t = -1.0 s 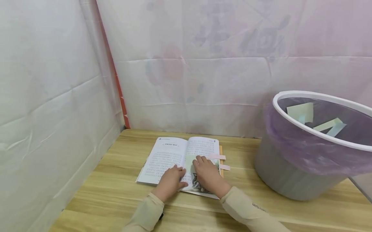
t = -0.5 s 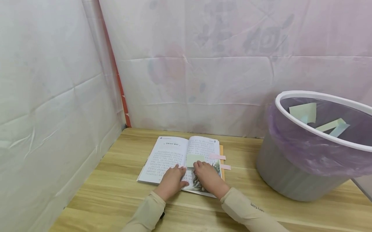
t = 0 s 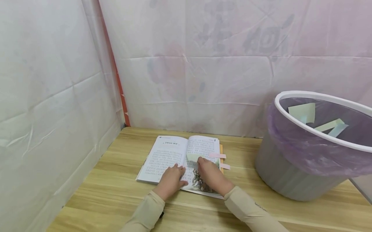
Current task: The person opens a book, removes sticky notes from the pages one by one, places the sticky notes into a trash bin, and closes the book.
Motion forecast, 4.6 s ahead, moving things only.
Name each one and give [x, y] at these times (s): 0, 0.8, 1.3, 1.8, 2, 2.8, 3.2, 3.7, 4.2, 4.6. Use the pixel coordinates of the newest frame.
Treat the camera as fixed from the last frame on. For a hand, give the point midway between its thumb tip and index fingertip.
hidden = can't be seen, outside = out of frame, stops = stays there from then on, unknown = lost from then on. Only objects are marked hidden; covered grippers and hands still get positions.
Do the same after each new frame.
pale green sticky note: [198, 159] [201, 155] [235, 140] [335, 112] [330, 122] hidden hidden hidden hidden hidden
right hand: [205, 168] [214, 163] [244, 141] [357, 127] [360, 128] unknown

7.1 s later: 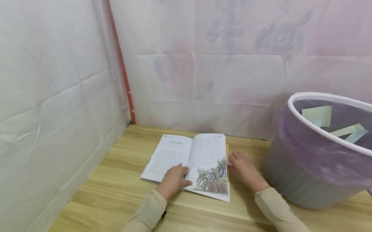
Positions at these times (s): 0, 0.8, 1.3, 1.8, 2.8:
right hand: [237, 165] [233, 165] [229, 165] [231, 165] [229, 163]

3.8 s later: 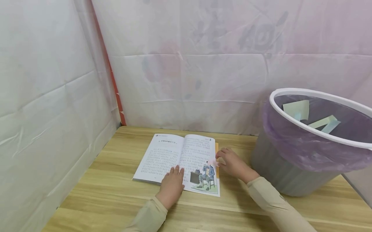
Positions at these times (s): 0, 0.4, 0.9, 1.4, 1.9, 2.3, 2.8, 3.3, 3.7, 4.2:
pink sticky tab: [214, 163] [212, 162] [212, 161] [213, 158] [280, 105] [320, 117] hidden hidden hidden hidden
right hand: [222, 164] [222, 165] [223, 164] [224, 158] [296, 110] [345, 121] [224, 165] [218, 184] stops

